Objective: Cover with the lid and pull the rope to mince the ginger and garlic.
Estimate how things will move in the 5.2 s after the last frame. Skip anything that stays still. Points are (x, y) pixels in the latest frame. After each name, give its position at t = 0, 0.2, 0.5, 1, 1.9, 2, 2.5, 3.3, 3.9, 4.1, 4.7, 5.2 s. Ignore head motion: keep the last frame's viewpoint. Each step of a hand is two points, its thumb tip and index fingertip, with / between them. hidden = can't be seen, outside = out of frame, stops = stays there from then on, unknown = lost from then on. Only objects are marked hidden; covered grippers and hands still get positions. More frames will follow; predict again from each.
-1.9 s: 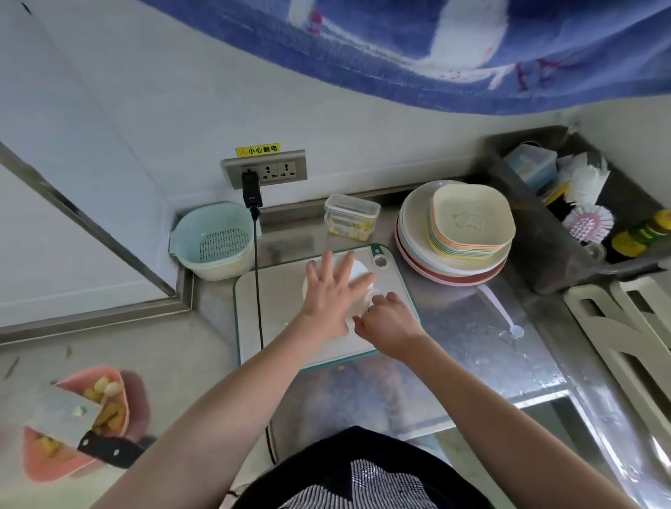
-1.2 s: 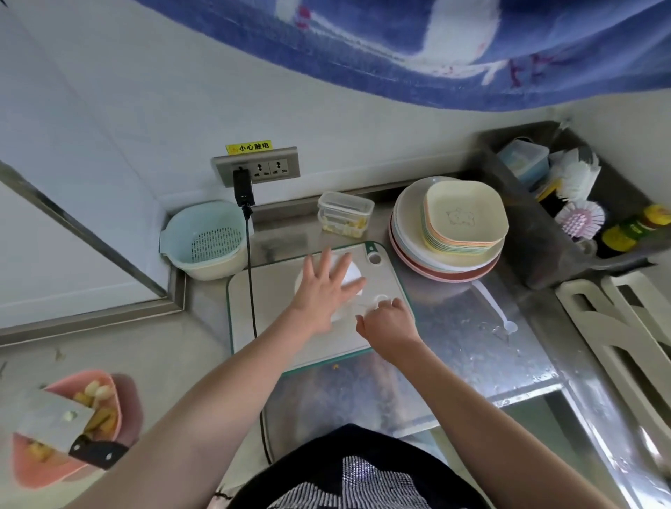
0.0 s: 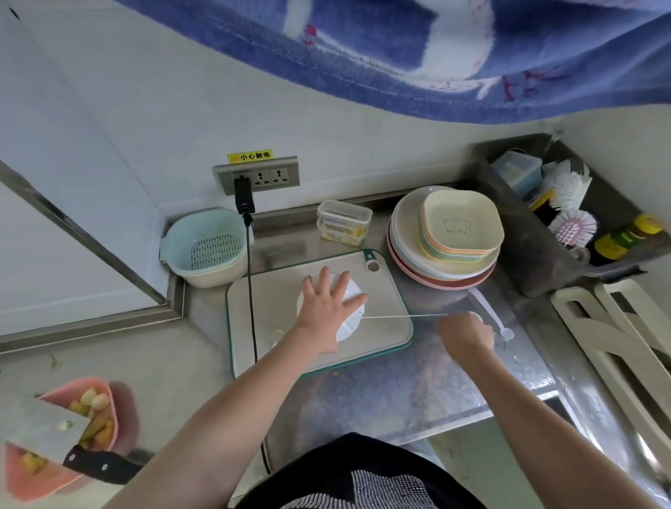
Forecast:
white chopper lid: (331, 309) (328, 304) (330, 309) (330, 306) (337, 315) (337, 314) (337, 315) (335, 315) (339, 277) (338, 275) (332, 283) (342, 287)
white pull-cord handle: (473, 318) (459, 320) (439, 324) (383, 317) hidden hidden hidden hidden (381, 302) (378, 294) (430, 303) (409, 300)
left hand: (327, 336)/(360, 291) (330, 337)/(357, 286) (331, 342)/(360, 290) (334, 344)/(358, 286) (347, 350)/(354, 288) (348, 351)/(355, 288) (347, 350)/(355, 288) (346, 351)/(355, 290) (332, 323)/(367, 271) (333, 313)/(371, 261) (334, 318)/(361, 260) (340, 320)/(368, 265)
right hand: (452, 331)/(447, 330) (357, 333)/(360, 336) (423, 337)/(417, 333) (372, 326)/(371, 329) (445, 324)/(443, 341) (441, 315)/(438, 330) (443, 331)/(443, 342) (382, 301)/(392, 327) (364, 303)/(379, 328) (359, 296)/(374, 321) (416, 306)/(417, 325) (397, 302)/(395, 314)

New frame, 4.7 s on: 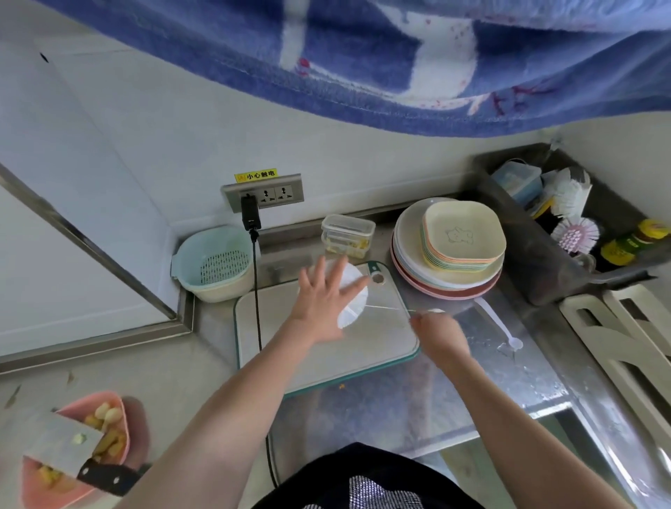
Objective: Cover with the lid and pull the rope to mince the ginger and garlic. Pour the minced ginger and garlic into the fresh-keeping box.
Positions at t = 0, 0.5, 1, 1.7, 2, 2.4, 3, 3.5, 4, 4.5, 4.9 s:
white chopper lid: (337, 295) (346, 299) (337, 300) (323, 314) (303, 312) (279, 307) (270, 308) (276, 308) stops
white pull-cord handle: (434, 313) (413, 310) (408, 303) hidden hidden hidden hidden hidden hidden hidden hidden
clear food box with hinged lid: (347, 236) (347, 236) (347, 236) (347, 236) (347, 236) (345, 236) (335, 242) (350, 307) (353, 305) (355, 311) (355, 317)
left hand: (338, 329)/(364, 272) (345, 332)/(371, 277) (340, 335)/(360, 276) (344, 346)/(341, 286) (325, 338)/(317, 281) (305, 327)/(294, 274) (323, 298)/(319, 268) (330, 337)/(339, 327) (357, 329)/(361, 321) (366, 359)/(363, 297) (306, 335)/(290, 270)
right hand: (421, 316)/(422, 335) (402, 312)/(400, 325) (394, 308)/(395, 322) (350, 323)/(351, 306) (371, 294)/(373, 274) (375, 247)/(352, 216) (365, 226)/(354, 221) (393, 273)/(383, 270) (382, 295)/(368, 284) (390, 300)/(391, 299) (328, 309)/(318, 294)

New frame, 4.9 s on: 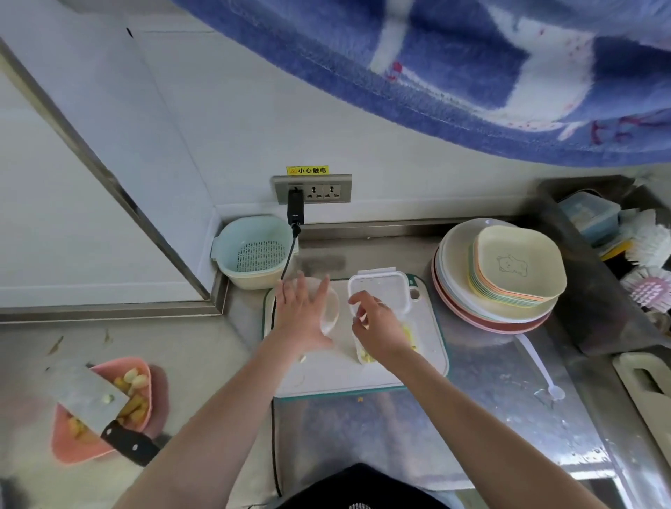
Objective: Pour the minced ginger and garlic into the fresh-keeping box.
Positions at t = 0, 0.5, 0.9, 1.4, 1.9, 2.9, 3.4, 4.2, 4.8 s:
white chopper lid: (308, 306) (302, 317) (285, 319) (309, 293) (356, 288) (412, 262) (454, 304) (403, 305) (399, 303)
clear chopper bowl: hidden hidden hidden (305, 305) (339, 306) (353, 304) (369, 312) (352, 317) (342, 313)
chopper blade with white shaft: hidden hidden hidden hidden hidden (347, 304) (361, 315) (347, 319) (342, 315)
left hand: (332, 340)/(326, 271) (276, 337)/(303, 266) (285, 321)/(287, 269) (291, 301)/(295, 253) (333, 270)/(357, 286) (322, 286)/(372, 298) (340, 292)/(384, 307) (324, 298)/(361, 306) (316, 300)/(357, 308)
right hand: (359, 319)/(351, 301) (315, 348)/(307, 283) (294, 355)/(293, 280) (292, 326)/(320, 262) (337, 277)/(350, 255) (419, 251)/(394, 244) (482, 285)/(445, 276) (395, 306)/(405, 275) (383, 311)/(400, 273)

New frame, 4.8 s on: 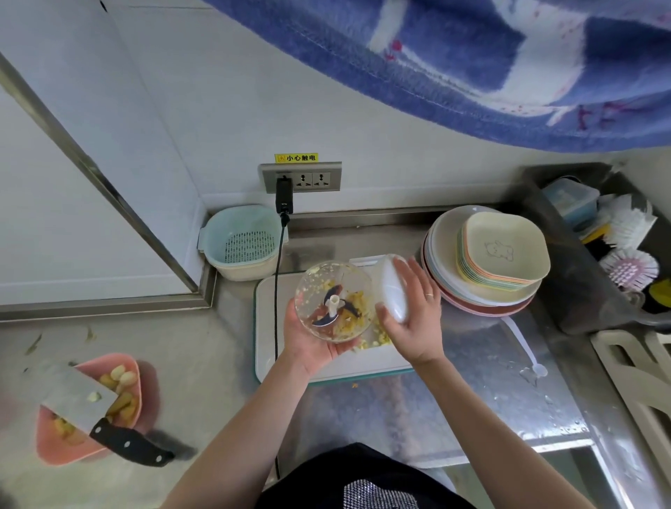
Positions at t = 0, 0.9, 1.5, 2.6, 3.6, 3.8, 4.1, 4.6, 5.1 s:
white chopper lid: (392, 290) (445, 344) stops
clear chopper bowl: (335, 301) (341, 304) (359, 310) (346, 295) (357, 294) (361, 295) (362, 297) (373, 302) (373, 297)
chopper blade with white shaft: (334, 304) (337, 310) (356, 311) (446, 333) (441, 336) stops
white plastic spoon: (523, 344) (523, 344) (523, 344) (523, 344) (515, 328) (515, 331) (505, 340) (430, 287) (395, 283)
left hand: (309, 290)/(351, 296) (318, 291)/(343, 298) (343, 299)/(358, 299) (326, 286)/(341, 293) (338, 282)/(352, 289) (343, 282)/(355, 289) (349, 290)/(352, 290) (358, 275)/(361, 289) (355, 280)/(360, 286)
right hand: (377, 298)/(393, 260) (490, 342)/(483, 346) (355, 313)/(354, 297) (450, 324)/(447, 324) (522, 339)/(515, 331) (521, 351)/(523, 332) (529, 353)/(526, 342) (414, 285)/(424, 284) (386, 287)/(381, 282)

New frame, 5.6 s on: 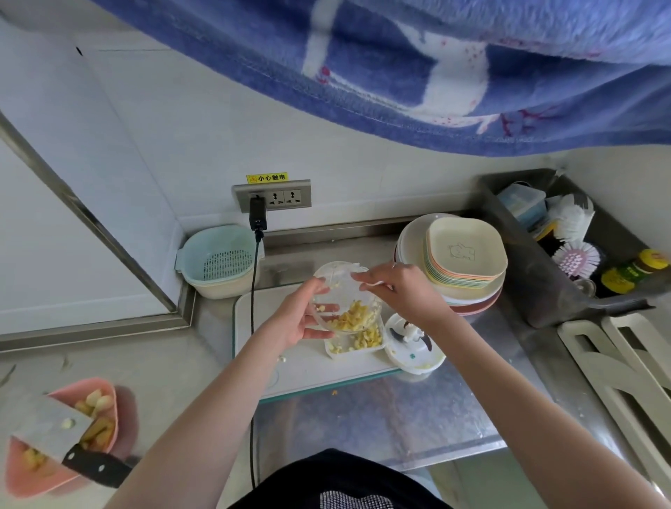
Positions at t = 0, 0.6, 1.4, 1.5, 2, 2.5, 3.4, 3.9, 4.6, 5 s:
clear chopper bowl: (346, 298) (352, 285) (350, 293) stops
white plastic spoon: (362, 280) (376, 300) (369, 314) (371, 318) (384, 321) (385, 317) (377, 275) (379, 277) (381, 312) (374, 333)
left hand: (327, 282)/(334, 292) (334, 293)/(331, 270) (337, 307)/(325, 276) (340, 310)/(327, 277) (316, 308)/(323, 280) (331, 300)/(326, 278) (329, 268)/(325, 283) (328, 261)/(330, 280) (332, 277)/(323, 276) (341, 284)/(328, 272)
right hand: (364, 286)/(354, 276) (362, 299)/(354, 295) (365, 316)/(357, 310) (366, 319)/(358, 314) (375, 324)/(366, 321) (377, 315)/(369, 311) (369, 276)/(364, 272) (378, 282)/(372, 280) (386, 313)/(378, 308) (376, 337)/(368, 328)

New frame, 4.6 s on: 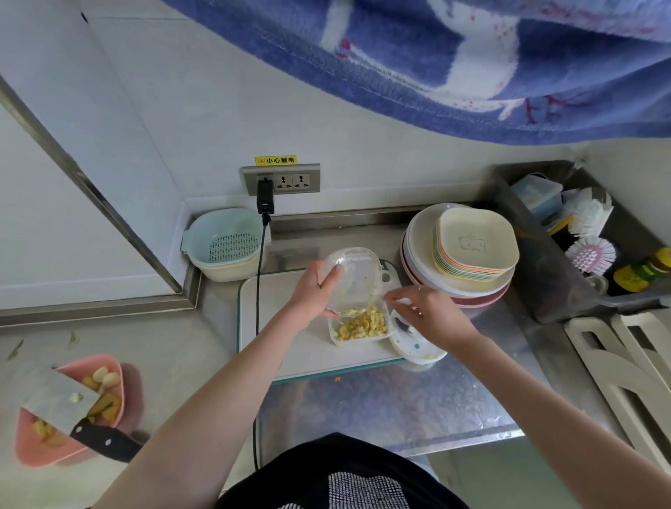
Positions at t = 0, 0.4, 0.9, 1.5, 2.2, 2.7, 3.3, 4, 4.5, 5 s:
white plastic spoon: (389, 301) (380, 322) (383, 311) (399, 309) (379, 274) (382, 268) (364, 280) (384, 289) (375, 297) (393, 280)
left hand: (340, 264)/(330, 263) (348, 272)/(335, 259) (349, 274)/(335, 259) (348, 274)/(332, 259) (333, 261)/(337, 272) (335, 261)/(344, 278) (329, 260)/(341, 264) (338, 271)/(333, 270) (339, 283)/(333, 266) (345, 282)/(333, 263)
right hand: (393, 303)/(385, 297) (382, 326)/(374, 316) (378, 309)/(369, 302) (403, 299)/(396, 309) (378, 255)/(369, 275) (376, 249)/(372, 267) (353, 264)/(352, 288) (375, 278)/(372, 295) (369, 287)/(372, 305) (391, 278)/(401, 299)

